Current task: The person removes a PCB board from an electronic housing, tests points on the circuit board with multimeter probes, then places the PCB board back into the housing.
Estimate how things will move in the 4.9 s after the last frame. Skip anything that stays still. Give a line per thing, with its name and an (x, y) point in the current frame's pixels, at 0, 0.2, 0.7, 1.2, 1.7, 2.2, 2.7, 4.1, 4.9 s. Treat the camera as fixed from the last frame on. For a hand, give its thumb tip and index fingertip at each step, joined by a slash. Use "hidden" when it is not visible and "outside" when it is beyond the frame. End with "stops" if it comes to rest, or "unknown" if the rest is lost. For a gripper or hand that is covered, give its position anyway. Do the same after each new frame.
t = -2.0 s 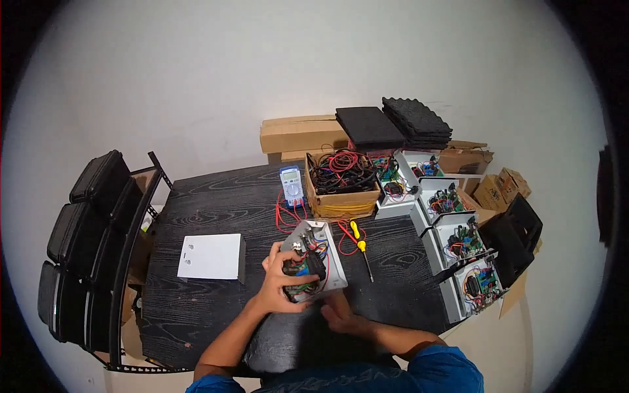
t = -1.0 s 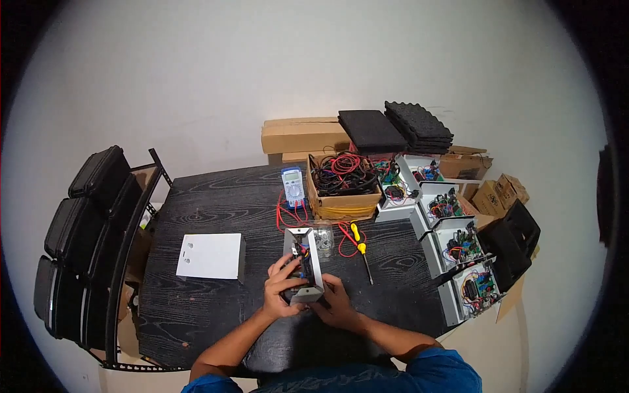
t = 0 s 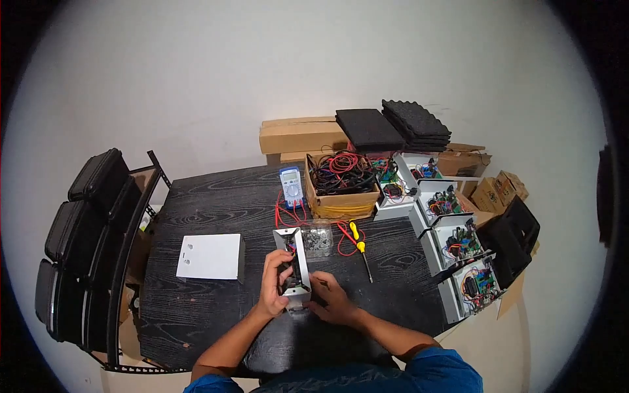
left hand: (285, 299)/(289, 255) (285, 301)/(289, 254) (294, 300)/(291, 256) (307, 291)/(313, 272) (304, 293)/(309, 273) (301, 294)/(308, 276) stops
right hand: (306, 305)/(306, 274) (306, 304)/(307, 274) (309, 303)/(313, 273) (307, 305)/(308, 274) (311, 299)/(307, 272) (313, 232)/(312, 230) (311, 232)/(311, 229) (310, 282)/(315, 270) (310, 281)/(310, 274)

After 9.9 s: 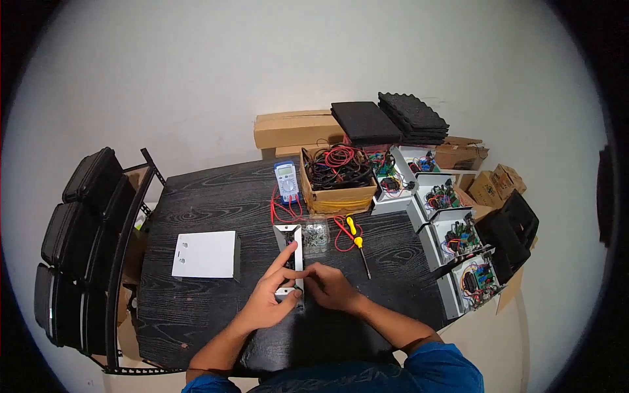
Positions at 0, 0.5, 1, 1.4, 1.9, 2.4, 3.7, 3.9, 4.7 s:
open metal electronics housing with circuit board: (290, 263) (300, 260) (311, 262) (311, 267) (300, 280) stops
left hand: (298, 291)/(306, 277) (307, 295)/(309, 259) (299, 307)/(284, 238) (299, 306)/(298, 254) (295, 311)/(297, 272) (294, 314)/(296, 275) (297, 315)/(299, 276) (296, 316)/(301, 278) (300, 312)/(301, 276)
right hand: (307, 278)/(307, 277) (316, 268)/(316, 272) (337, 252)/(330, 233) (339, 248)/(326, 244) (327, 260)/(331, 247) (316, 286)/(317, 273) (316, 290)/(317, 275) (317, 289)/(319, 275) (313, 228)/(313, 226)

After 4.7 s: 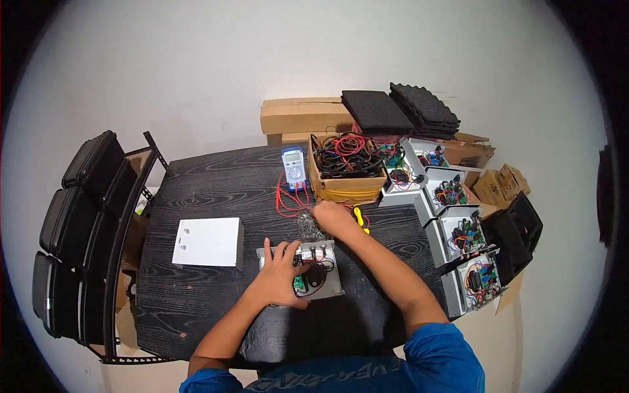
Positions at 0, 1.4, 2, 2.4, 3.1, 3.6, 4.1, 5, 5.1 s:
left hand: (304, 304)/(306, 267) (305, 293)/(304, 268) (304, 290)/(303, 269) (302, 286)/(303, 269) (292, 248)/(293, 246) (290, 253)/(291, 257) (293, 256)/(291, 260) stops
right hand: (320, 217)/(320, 215) (321, 217)/(323, 218) (318, 217)/(319, 218) (323, 220)/(320, 216) (290, 246)/(288, 244) (312, 221)/(315, 221) (313, 224)/(313, 224) (316, 230)/(315, 228) (315, 231)/(316, 230)

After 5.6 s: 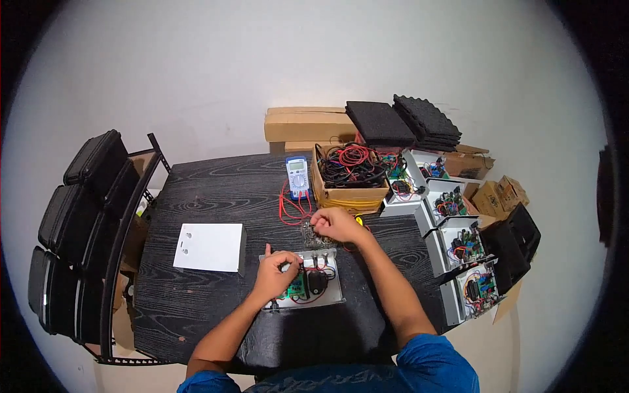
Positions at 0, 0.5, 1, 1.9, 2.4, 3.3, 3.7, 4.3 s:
left hand: (298, 263)/(297, 267) (301, 263)/(298, 265) (296, 266)/(297, 260) (292, 268)/(292, 262) (306, 260)/(308, 253) (310, 274)/(312, 268) (310, 273)/(312, 269) (310, 282)/(313, 269)
right hand: (317, 229)/(314, 226) (321, 229)/(320, 229) (302, 256)/(299, 256) (302, 259)/(297, 257) (315, 252)/(310, 253) (327, 270)/(326, 267) (326, 267)/(326, 265) (322, 290)/(323, 272)

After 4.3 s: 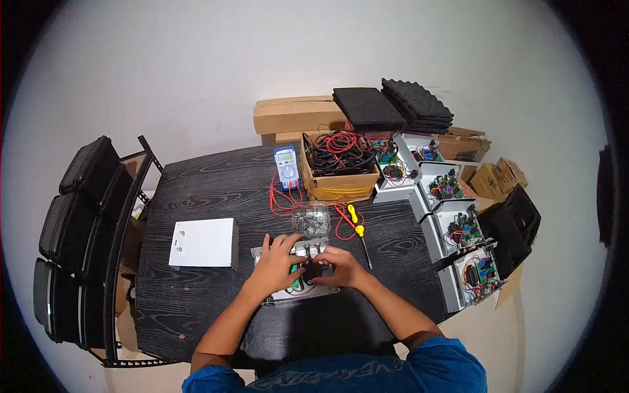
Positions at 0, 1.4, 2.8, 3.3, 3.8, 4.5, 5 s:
open metal electronics housing with circuit board: (298, 272) (296, 271) (296, 258) (292, 258) stops
left hand: (302, 273)/(305, 260) (300, 301)/(305, 259) (298, 305)/(295, 249) (284, 305)/(280, 244) (283, 297)/(304, 250) stops
right hand: (315, 280)/(315, 262) (341, 252)/(337, 245) (313, 257)/(312, 244) (310, 251)/(309, 246) (309, 250)/(307, 245) (309, 211)/(312, 211) (312, 211)/(313, 210)

